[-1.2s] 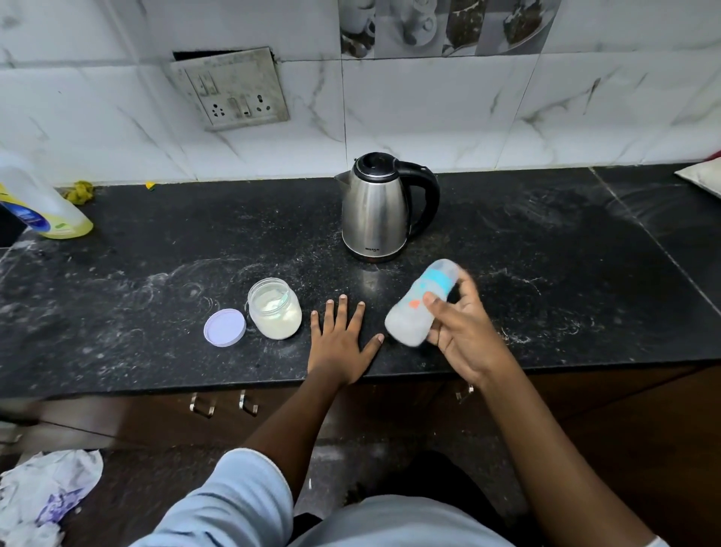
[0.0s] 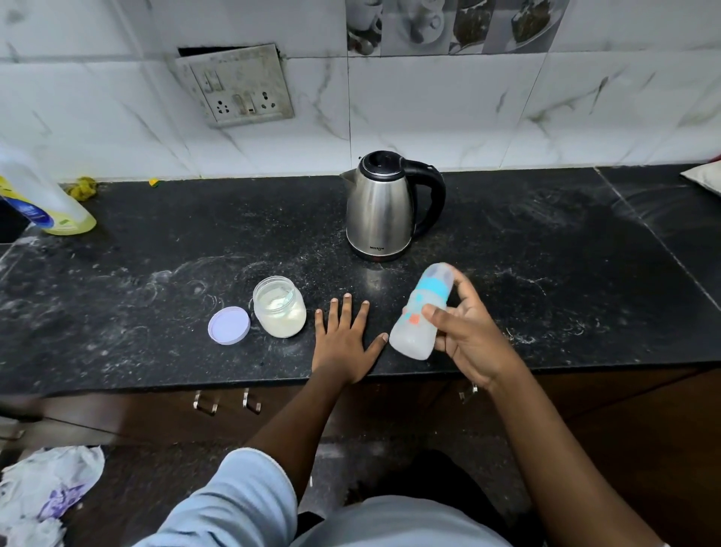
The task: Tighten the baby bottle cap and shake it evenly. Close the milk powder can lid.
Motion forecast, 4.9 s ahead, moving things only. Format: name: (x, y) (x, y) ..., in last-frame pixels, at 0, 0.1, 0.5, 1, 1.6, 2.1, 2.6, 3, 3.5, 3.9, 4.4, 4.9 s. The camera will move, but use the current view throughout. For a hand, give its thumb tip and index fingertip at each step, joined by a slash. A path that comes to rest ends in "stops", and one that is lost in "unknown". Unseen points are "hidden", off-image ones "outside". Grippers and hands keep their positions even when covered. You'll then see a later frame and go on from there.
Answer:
baby bottle with blue collar: (422, 311) (430, 302) (428, 297) (423, 304) (419, 310) (396, 292) stops
round lavender lid: (229, 325) (229, 325) (229, 325) (229, 325) (229, 325) (229, 325) (229, 325) (230, 321) (212, 289) (277, 268) (282, 294) (275, 295)
left hand: (383, 334)/(363, 299) (384, 333)/(363, 299) (383, 333)/(363, 300) (383, 334)/(364, 300) (383, 334)/(364, 300) (379, 344)/(361, 311) (354, 330)/(348, 306) (235, 334)/(194, 311) (222, 282)/(156, 267) (259, 255)/(241, 241) (285, 331)/(259, 283) (289, 314)/(272, 283)
right hand: (422, 309)/(435, 268) (430, 299)/(446, 263) (430, 290)/(441, 264) (424, 298)/(435, 265) (415, 311)/(425, 264) (384, 308)/(406, 258) (381, 304)/(419, 251) (395, 263)/(419, 221) (318, 275)/(307, 252) (264, 285)/(257, 232) (286, 307)/(249, 275) (261, 316)/(265, 279)

